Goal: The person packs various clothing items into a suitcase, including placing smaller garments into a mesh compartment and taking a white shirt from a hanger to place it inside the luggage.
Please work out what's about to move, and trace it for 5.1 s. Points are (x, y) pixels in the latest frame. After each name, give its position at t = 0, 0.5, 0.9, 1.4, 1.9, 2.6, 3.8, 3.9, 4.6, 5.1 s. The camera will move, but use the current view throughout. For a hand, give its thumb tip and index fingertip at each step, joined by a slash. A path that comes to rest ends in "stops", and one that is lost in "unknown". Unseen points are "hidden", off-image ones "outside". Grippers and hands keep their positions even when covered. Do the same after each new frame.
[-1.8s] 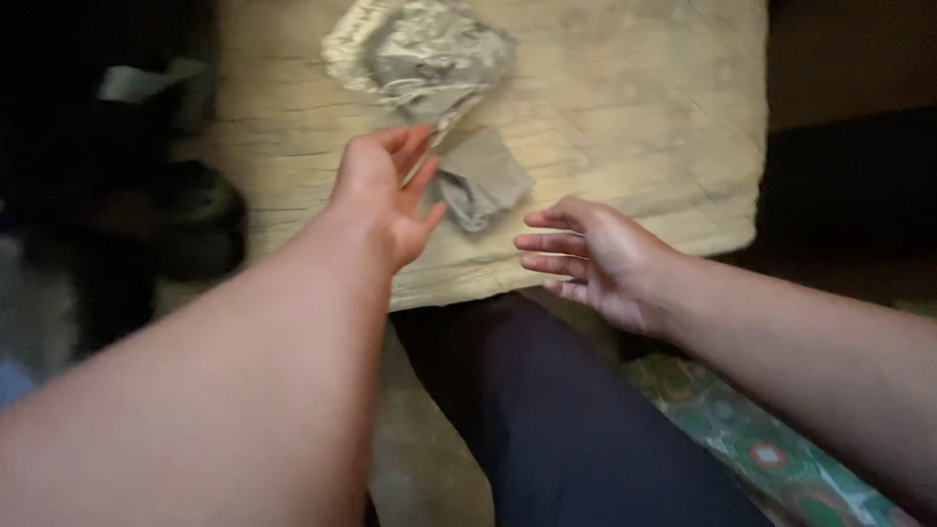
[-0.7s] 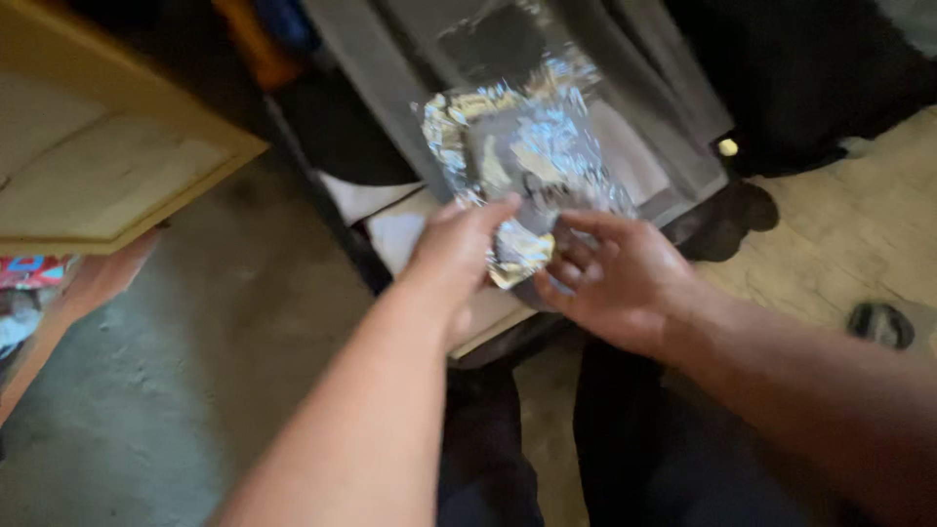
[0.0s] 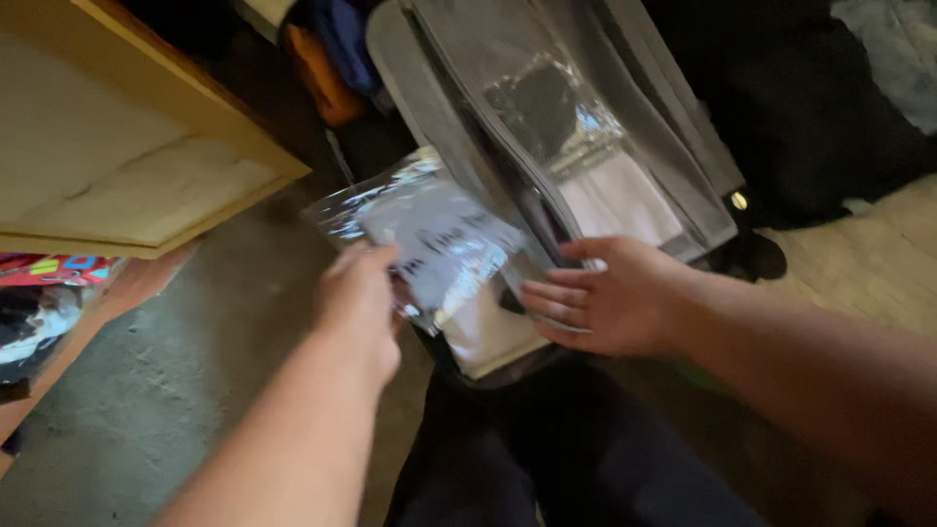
clear plastic packet with grey lettered garment: (425, 246) (408, 210) (382, 197) (412, 174) (417, 196) (420, 187) (415, 168) (424, 180) (512, 193) (578, 197)
folded white cloth: (618, 202) (618, 202) (618, 202) (618, 202) (618, 202) (580, 182) (476, 172) stops
grey zippered mesh divider flap: (549, 132) (549, 132) (491, 130) (461, 76) (501, 60) (501, 60) (501, 60) (501, 60) (531, 89) (543, 98)
left hand: (396, 251)/(397, 239) (388, 225)/(391, 221) (353, 204)/(354, 212) (404, 186)/(405, 190) (395, 192)/(402, 197) (399, 186)/(405, 193) (393, 170)/(407, 189) (403, 172)/(408, 201) (492, 188)/(502, 196) (550, 193)/(562, 194)
right hand: (566, 253)/(546, 279) (543, 241)/(519, 275) (521, 206)/(508, 204) (506, 190)/(492, 184) (539, 280)/(525, 274) (570, 263)/(565, 260) (491, 287)/(495, 299) (522, 263)/(514, 266) (591, 243)/(595, 247) (594, 250)/(591, 247)

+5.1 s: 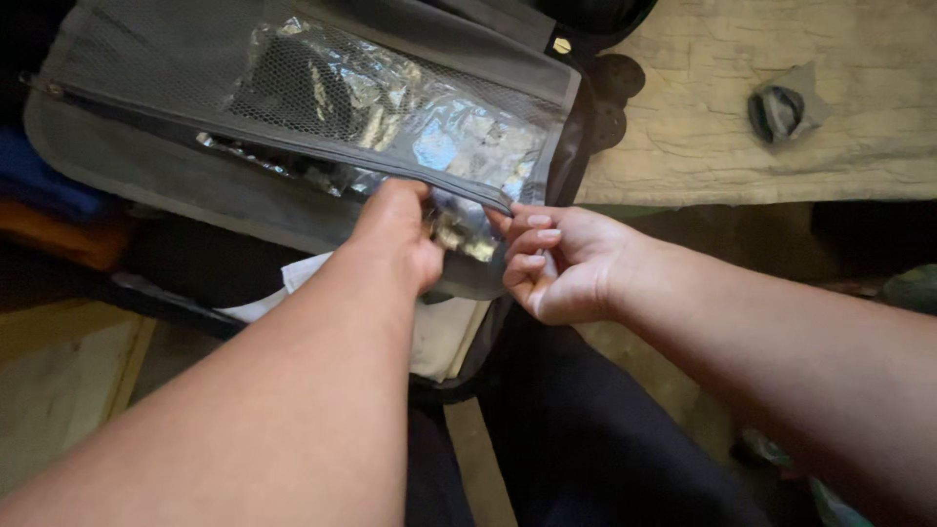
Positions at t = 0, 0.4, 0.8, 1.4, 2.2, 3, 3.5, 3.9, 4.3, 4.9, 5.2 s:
clear plastic packet with grey lettered garment: (461, 164) (428, 142) (459, 152) (432, 156) (522, 166) stops
folded white cloth: (305, 274) (305, 274) (305, 274) (305, 274) (321, 366) (340, 318) (429, 228) (429, 165) (444, 150) (442, 131) (442, 131)
grey zippered mesh divider flap: (315, 110) (310, 116) (306, 110) (277, 135) (345, 126) (292, 147) (264, 139) (250, 135) (260, 134) (279, 93) (279, 93)
left hand: (432, 174)/(445, 164) (418, 188)/(420, 189) (420, 189)/(430, 192) (415, 206)/(416, 216) (356, 329)/(360, 324) (350, 310)/(364, 293) (416, 257)/(432, 239) (384, 198)/(425, 174) (396, 195)/(413, 197) (402, 232)/(417, 228) (442, 210)/(464, 215)
right hand: (516, 209)/(510, 214) (515, 214)/(528, 225) (514, 214)/(504, 220) (499, 226)/(479, 231) (407, 316)/(422, 324) (499, 229)/(476, 241) (487, 233)/(458, 238) (481, 227)/(456, 237) (492, 230)/(474, 244) (493, 252)/(477, 251) (493, 234)/(496, 210)

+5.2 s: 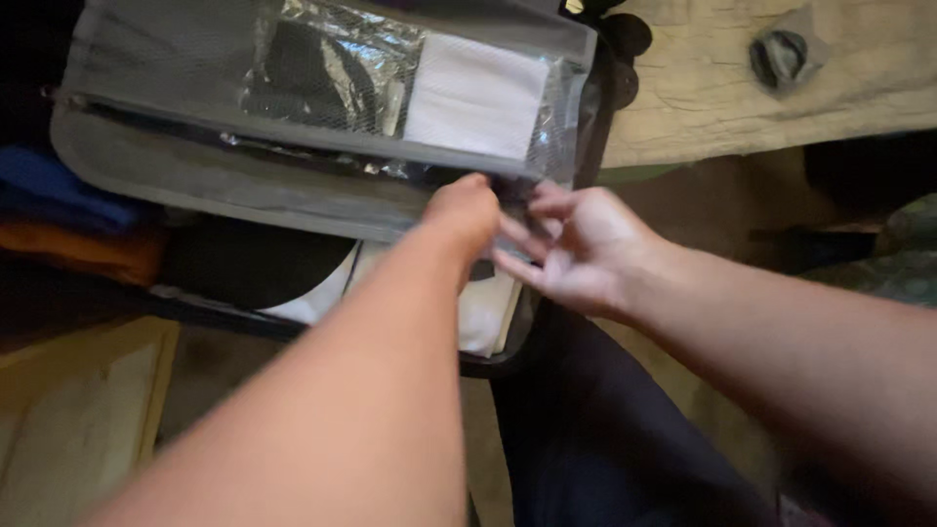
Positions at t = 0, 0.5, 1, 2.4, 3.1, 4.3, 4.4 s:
small folded grey garment: (786, 53) (786, 53) (786, 53) (786, 53) (756, 48) outside outside
left hand: (490, 185)/(509, 190) (499, 237)/(503, 191) (583, 210)/(590, 203) (734, 124)/(708, 141) (714, 67)/(683, 75) (850, 180)/(805, 191) (826, 199)/(789, 205)
right hand: (545, 201)/(544, 180) (531, 256)/(536, 202) (656, 203)/(631, 196) (839, 176)/(805, 194) (819, 110)/(787, 125) (885, 146)/(850, 168) (857, 164)/(827, 189)

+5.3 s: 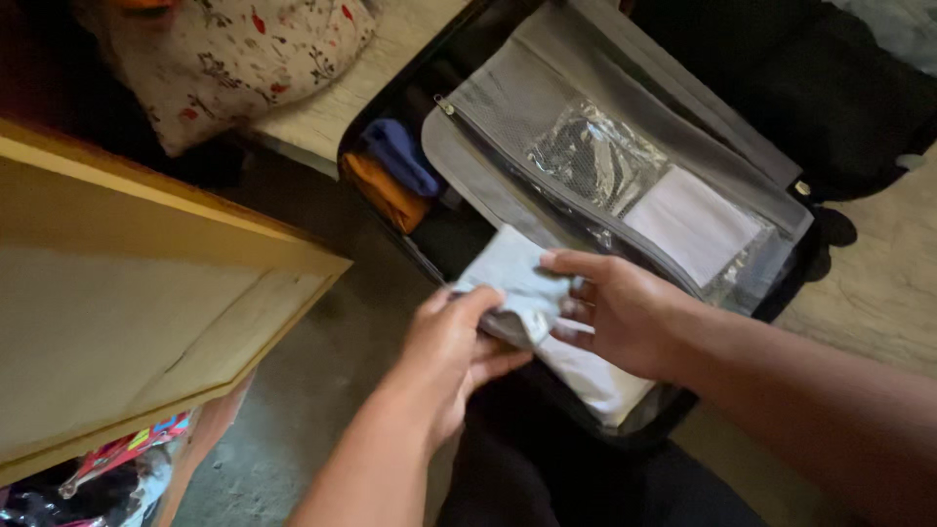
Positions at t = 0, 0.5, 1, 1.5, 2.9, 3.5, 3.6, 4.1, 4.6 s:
small folded grey garment: (515, 283) (453, 190) (426, 129) (307, 48) (437, 10) outside outside outside outside
grey zippered mesh divider flap: (615, 179) (615, 179) (615, 179) (615, 179) (501, 73) (494, 57) (493, 57) (483, 48) (468, 91)
left hand: (500, 286)/(511, 290) (453, 218)/(416, 174) (424, 142)/(442, 147) (315, 109)/(337, 102) (442, 80)/(449, 70) (451, 113)/(455, 72) (445, 117)/(452, 72) (416, 91)/(435, 57) (404, 107)/(425, 63)
right hand: (553, 263)/(547, 274) (503, 191)/(499, 206) (466, 171)/(472, 173) (439, 90)/(432, 125) (488, 94)/(472, 82) (482, 83)/(469, 87) (481, 82)/(467, 86) (471, 77)/(454, 80) (453, 122)/(461, 89)

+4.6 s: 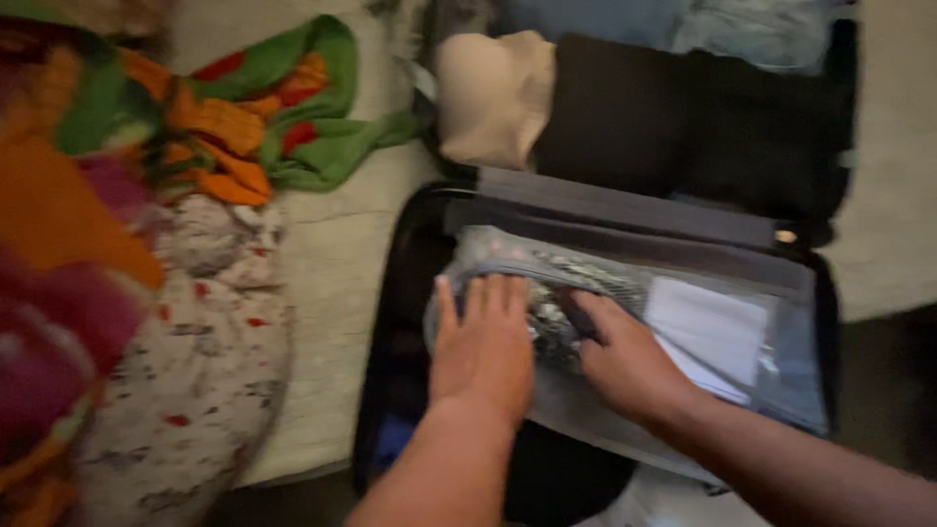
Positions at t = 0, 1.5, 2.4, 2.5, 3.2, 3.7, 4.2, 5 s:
small folded grey garment: (495, 255) (503, 222) (527, 188) stops
grey zippered mesh divider flap: (622, 322) (594, 268) (633, 232) (633, 232) (633, 232) (657, 238) (634, 252) (634, 252)
clear plastic packet with black garment: (578, 293) (578, 293) (578, 293) (578, 293) (578, 293) (615, 214) (601, 257) (601, 257)
left hand: (507, 342)/(505, 274) (501, 353)/(490, 258) (500, 361)/(481, 276) (511, 377)/(485, 284) (571, 267)/(565, 232) (546, 271)/(569, 263) (528, 270)/(548, 262) (424, 307)/(403, 287)
right hand: (586, 337)/(560, 280) (479, 284)/(483, 214) (566, 361)/(561, 285) (557, 344)/(560, 278) (573, 350)/(563, 279) (573, 279)/(597, 220) (566, 364)/(573, 299) (530, 328)/(528, 324)

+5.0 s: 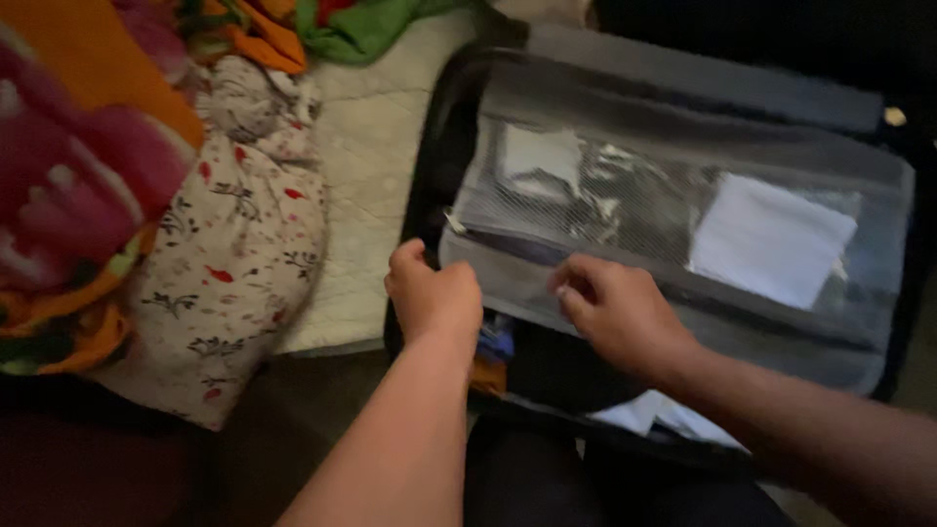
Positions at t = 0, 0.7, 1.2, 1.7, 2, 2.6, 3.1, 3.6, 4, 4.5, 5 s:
grey zippered mesh divider flap: (674, 227) (667, 264) (658, 248) (670, 242) (666, 214) (701, 199) (691, 180) (682, 190) (679, 190) (711, 205) (693, 210)
left hand: (447, 269)/(426, 248) (463, 288)/(487, 257) (475, 269)/(479, 272) (457, 255)/(463, 253) (448, 271)/(437, 253) (540, 323)/(489, 346) (603, 313)/(592, 326) (662, 286)/(666, 285) (627, 291)/(624, 296) (599, 274)/(606, 302) (630, 293)/(624, 302)
right hand: (559, 294)/(558, 290) (498, 247)/(505, 278) (510, 270)/(506, 286) (616, 294)/(617, 310) (649, 304)/(643, 319) (643, 284)/(643, 311) (769, 315)/(750, 309) (788, 271)/(768, 273) (751, 289)/(730, 288) (669, 271)/(655, 283) (645, 259)/(661, 277)

